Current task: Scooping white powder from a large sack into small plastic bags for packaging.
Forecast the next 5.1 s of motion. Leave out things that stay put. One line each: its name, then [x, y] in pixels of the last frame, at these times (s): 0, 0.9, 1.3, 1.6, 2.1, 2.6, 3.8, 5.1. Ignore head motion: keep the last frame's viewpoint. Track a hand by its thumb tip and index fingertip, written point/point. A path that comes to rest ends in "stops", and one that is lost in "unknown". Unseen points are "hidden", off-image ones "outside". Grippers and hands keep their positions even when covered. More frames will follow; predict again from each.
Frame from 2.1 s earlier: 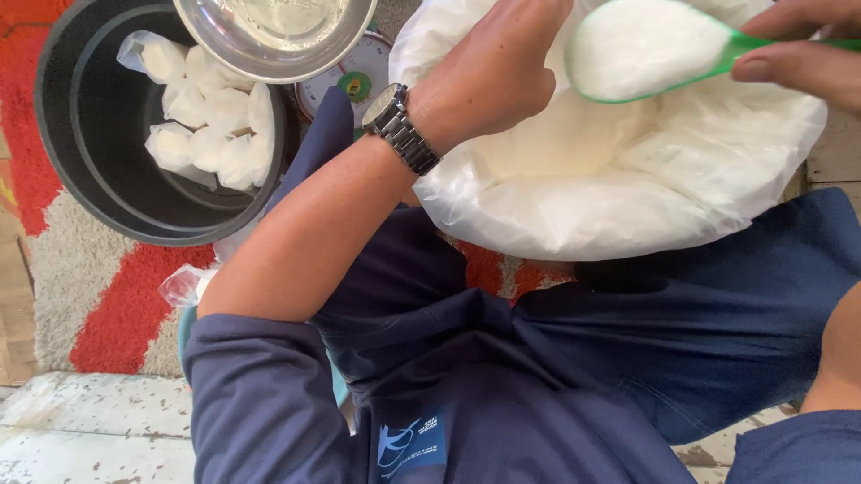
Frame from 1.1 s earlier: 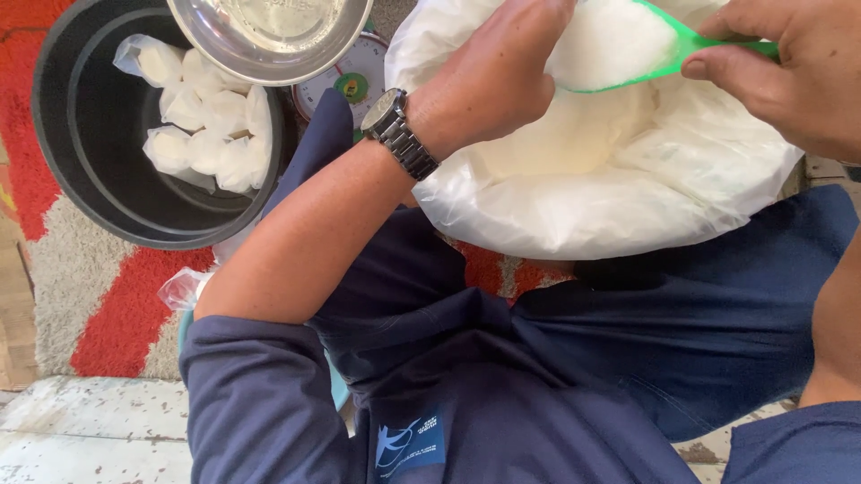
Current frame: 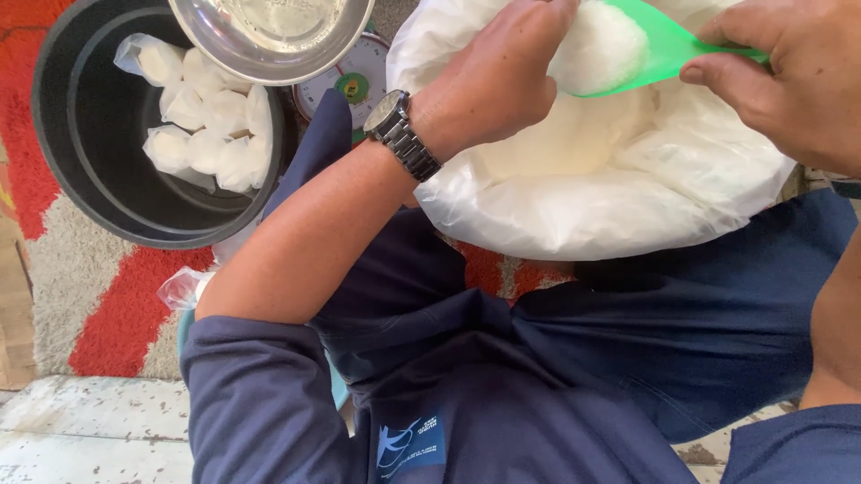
green plastic scoop: [638, 50] [640, 51] [638, 50] [640, 46] [632, 35] [713, 13] [575, 147] [669, 49]
small clear plastic bag: [565, 65] [567, 64] [568, 59] [567, 54] [562, 57] [577, 44] [574, 46] [561, 57]
left hand: [532, 75]/[579, 3] [530, 74]/[577, 12] [530, 75]/[575, 12] [529, 74]/[569, 19] [524, 65]/[571, 5] [524, 63]/[566, 11] [519, 65]/[558, 19] [527, 67]/[562, 19]
right hand: [694, 64]/[698, 45] [694, 67]/[704, 57] [701, 66]/[715, 55] [698, 66]/[718, 53] [687, 57]/[715, 35] [780, 14]/outside [592, 147]/[591, 137] [748, 64]/[739, 35]

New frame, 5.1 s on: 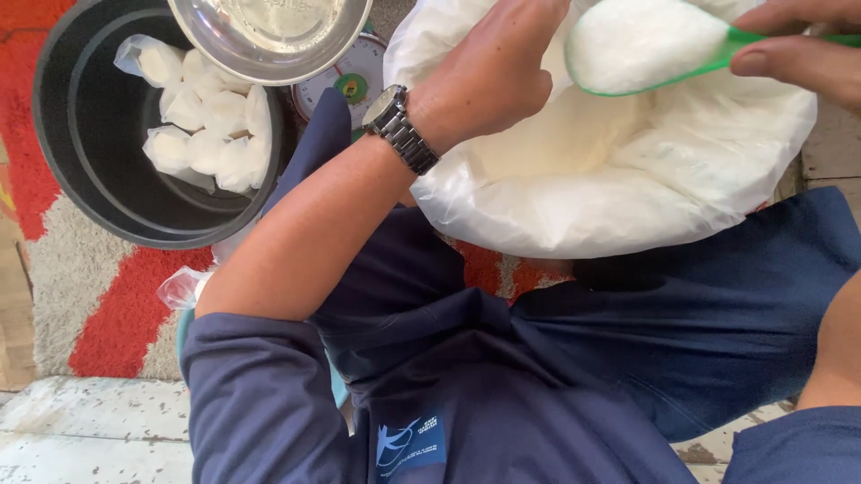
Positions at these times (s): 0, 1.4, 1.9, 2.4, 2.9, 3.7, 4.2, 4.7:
green plastic scoop: [667, 48] [645, 47] [645, 47] [646, 48] [647, 47] [648, 32] [639, 24] [644, 114]
small clear plastic bag: [560, 56] [563, 62] [567, 60] [567, 61] [566, 61] [567, 54] [564, 55] [582, 54]
left hand: [525, 66]/[561, 18] [534, 74]/[576, 10] [529, 76]/[580, 5] [533, 76]/[582, 5] [534, 76]/[580, 6] [525, 70]/[567, 13] [522, 68]/[566, 6] [528, 65]/[579, 23]
right hand: [746, 62]/[737, 34] [709, 61]/[704, 45] [707, 63]/[704, 40] [710, 62]/[707, 42] [710, 60]/[706, 48] [702, 53]/[707, 25] [699, 54]/[704, 1] [662, 30]/[705, 32]

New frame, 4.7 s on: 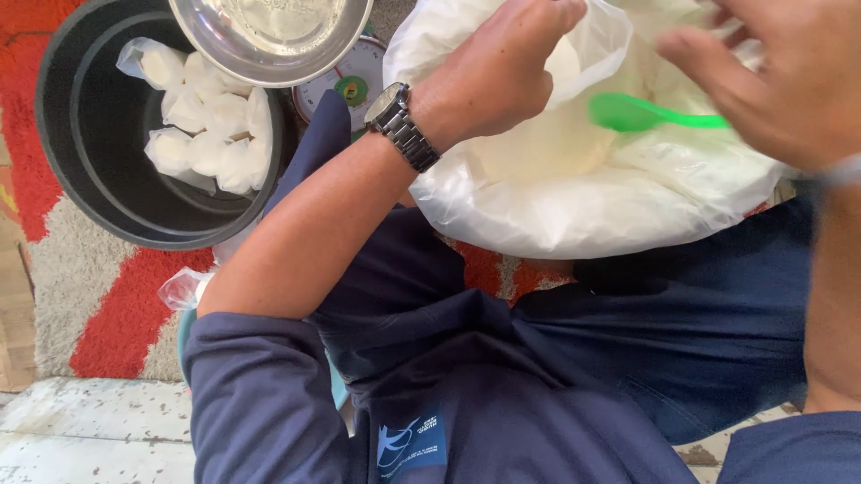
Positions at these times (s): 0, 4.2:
small clear plastic bag: [581, 54] [320, 47]
left hand: [527, 65]/[578, 23] [561, 237]/[564, 200]

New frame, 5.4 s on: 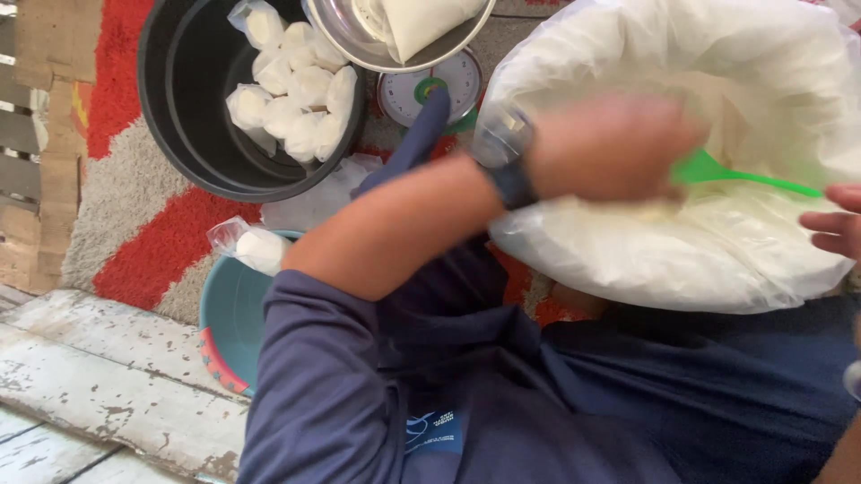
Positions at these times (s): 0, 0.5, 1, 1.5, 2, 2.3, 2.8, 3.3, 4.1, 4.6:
small clear plastic bag: [428, 23] [391, 13] [402, 11] [350, 63] [279, 134] [247, 144] [270, 137] [254, 289] [257, 292] [248, 274]
left hand: [671, 193]/[677, 142] [614, 26]/[573, 10] outside/[448, 5] unknown

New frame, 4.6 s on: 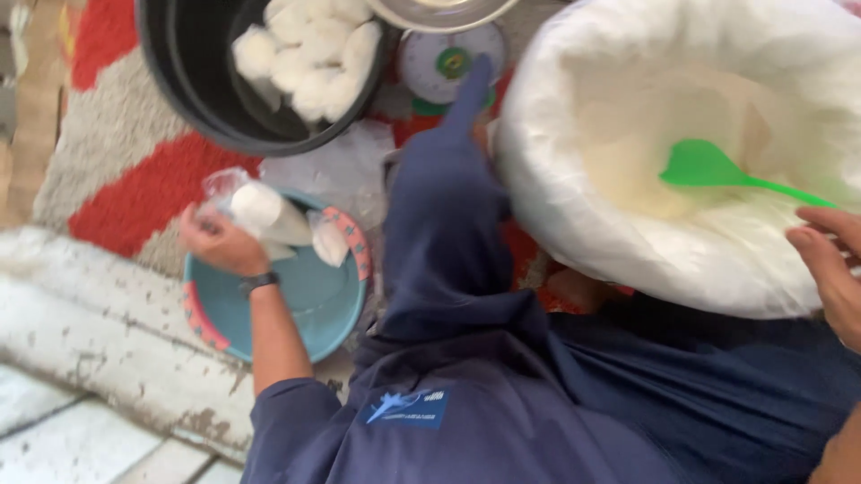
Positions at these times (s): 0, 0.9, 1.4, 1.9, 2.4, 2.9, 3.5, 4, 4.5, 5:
green plastic scoop: [714, 168] [714, 168] [714, 168] [714, 168] [714, 168] [714, 168] [714, 168] [714, 168] [712, 175] [696, 162]
small clear plastic bag: hidden [366, 155] [353, 125] [692, 19] [833, 112] [733, 124] [738, 113] [749, 110] [759, 82] [672, 88]
left hand: [216, 209]/[202, 208] [387, 171]/[387, 177] [347, 114]/[344, 105] outside [745, 87]/[766, 68] [770, 101]/[757, 80] [744, 71]/[763, 49] [737, 81]/[748, 73] [714, 57]/[746, 44] [642, 87]/[641, 96]
right hand: [796, 235]/[799, 215] [762, 231]/[766, 215] [762, 234]/[767, 214] [788, 145]/[824, 90] outside [740, 138]/[736, 121] [766, 125]/[757, 128] [765, 119]/[749, 135] [761, 199]/[769, 202] [749, 173]/[753, 190]

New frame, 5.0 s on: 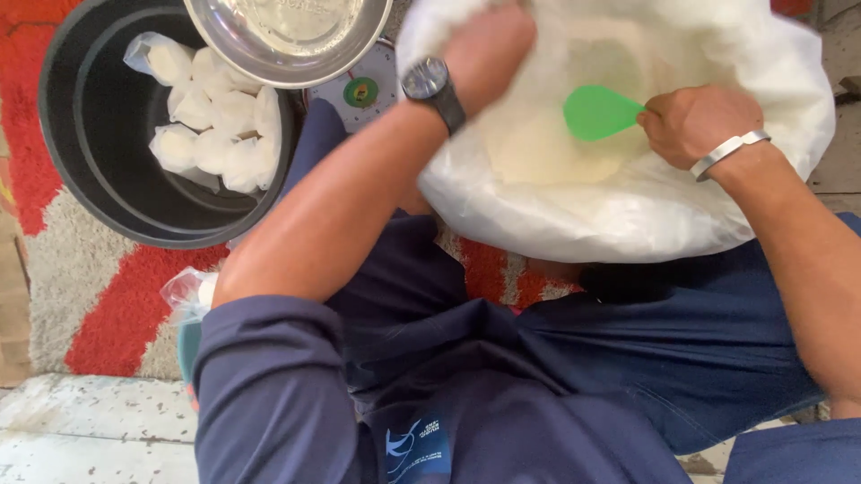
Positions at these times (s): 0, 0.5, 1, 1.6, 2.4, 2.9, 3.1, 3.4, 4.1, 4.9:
green plastic scoop: [605, 113] [607, 117] [560, 144] [668, 115] [652, 85] [653, 75] [647, 78] [658, 81] [655, 73] [648, 85]
small clear plastic bag: [545, 60] [569, 52] [565, 50] [572, 74] [583, 97] [584, 84] [584, 87] [583, 88] [585, 88] [591, 84]
left hand: [516, 69]/[520, 78] [525, 43]/[533, 34] [519, 50]/[522, 44] [532, 64]/[537, 58] [552, 82]/[565, 75] [555, 79]/[569, 65] [556, 77]/[570, 62] [552, 83]/[569, 67] [557, 82]/[576, 65] [557, 85]/[578, 64]
right hand: [657, 109]/[669, 121] [645, 116]/[651, 118] [588, 145]/[590, 155] [754, 122]/[740, 116] [725, 97]/[714, 93] [725, 93]/[719, 90] [721, 95]/[714, 100] [729, 99]/[731, 97] [724, 96]/[724, 98] [712, 101]/[712, 99]

